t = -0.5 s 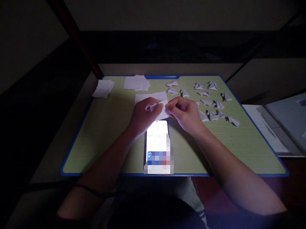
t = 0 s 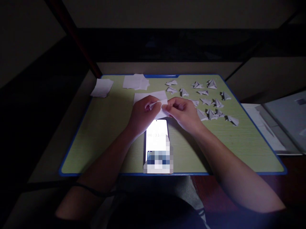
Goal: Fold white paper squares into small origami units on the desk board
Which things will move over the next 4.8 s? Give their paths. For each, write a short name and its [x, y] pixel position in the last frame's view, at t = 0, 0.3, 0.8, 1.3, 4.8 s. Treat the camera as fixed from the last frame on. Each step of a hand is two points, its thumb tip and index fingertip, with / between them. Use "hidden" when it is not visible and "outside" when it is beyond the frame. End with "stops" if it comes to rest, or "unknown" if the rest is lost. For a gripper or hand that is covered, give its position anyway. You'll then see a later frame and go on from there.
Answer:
right hand: [161, 107]/[168, 111] [160, 108]/[166, 111] [161, 109]/[166, 110] [161, 108]/[167, 110] [164, 102]/[169, 105]

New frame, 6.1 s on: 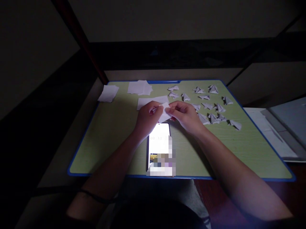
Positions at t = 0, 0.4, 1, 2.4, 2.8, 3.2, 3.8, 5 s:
partly folded white paper square: [163, 113] [164, 113] [164, 113] [163, 108] [163, 106] [164, 109] [163, 106] [167, 102]
right hand: [165, 110]/[167, 111] [165, 110]/[170, 113] [165, 109]/[169, 113] [167, 104]/[168, 110] [167, 105]/[168, 108] [168, 105]/[169, 110] [165, 107]/[169, 112] [172, 100]/[176, 107]

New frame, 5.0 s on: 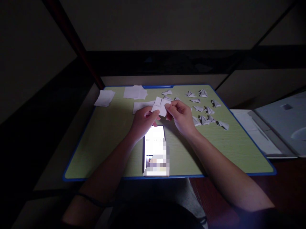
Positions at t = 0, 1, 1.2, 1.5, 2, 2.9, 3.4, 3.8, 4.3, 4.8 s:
partly folded white paper square: [161, 106] [160, 110] [159, 107] [160, 108] [156, 111] [155, 112] stops
left hand: [159, 112]/[159, 117] [158, 112]/[155, 117] [156, 109]/[153, 115] [160, 113]/[158, 116] [156, 109]/[154, 113] [155, 108]/[153, 112] [156, 109]/[154, 110] [156, 111]/[155, 112] [153, 110]/[153, 112] [151, 110]/[152, 114]
right hand: [165, 104]/[169, 110] [163, 106]/[166, 111] [161, 107]/[165, 110] [163, 107]/[165, 110] [159, 112]/[162, 106] [159, 120]/[155, 107] [160, 117]/[160, 104] [160, 114]/[157, 106] [159, 117]/[154, 103] [162, 116]/[153, 103]

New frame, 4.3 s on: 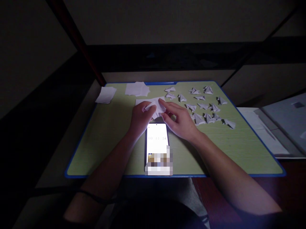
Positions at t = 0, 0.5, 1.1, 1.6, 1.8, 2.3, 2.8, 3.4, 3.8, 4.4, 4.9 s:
partly folded white paper square: [156, 108] [156, 108] [157, 108] [157, 109] [157, 109] [158, 110] [157, 113] [156, 112] [158, 113] [160, 113] [160, 110]
left hand: [156, 107]/[156, 109] [154, 107]/[154, 111] [154, 108]/[155, 111] [155, 109]/[156, 112] [155, 109]/[157, 110] [158, 110]/[159, 110] [159, 110]/[161, 112] [161, 110]/[162, 110] [162, 110]/[161, 111] [164, 112]/[162, 109] [160, 110]/[162, 105]
right hand: [162, 115]/[156, 100] [165, 114]/[155, 100] [168, 113]/[156, 102] [170, 113]/[155, 103] [167, 111]/[156, 104] [162, 112]/[158, 104] [162, 112]/[157, 107] [162, 114]/[158, 110] [161, 112]/[161, 111] [162, 110]/[163, 105] [164, 110]/[164, 101]

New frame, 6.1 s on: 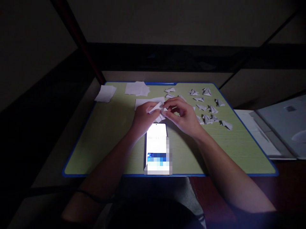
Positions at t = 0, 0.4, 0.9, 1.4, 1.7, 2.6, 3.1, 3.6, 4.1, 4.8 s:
left hand: [159, 111]/[161, 107] [161, 112]/[162, 108] [161, 113]/[162, 108] [163, 114]/[163, 108] [162, 113]/[163, 108] [163, 112]/[162, 113] [162, 113]/[160, 118] [162, 113]/[160, 119] [161, 111]/[161, 117] [162, 111]/[163, 117]
right hand: [162, 112]/[162, 109] [161, 110]/[164, 110] [163, 108]/[165, 112] [164, 108]/[166, 113] [164, 109]/[166, 113] [162, 107]/[167, 113] [166, 107]/[166, 112] [165, 108]/[166, 112] [162, 108]/[164, 112] [162, 108]/[165, 112]

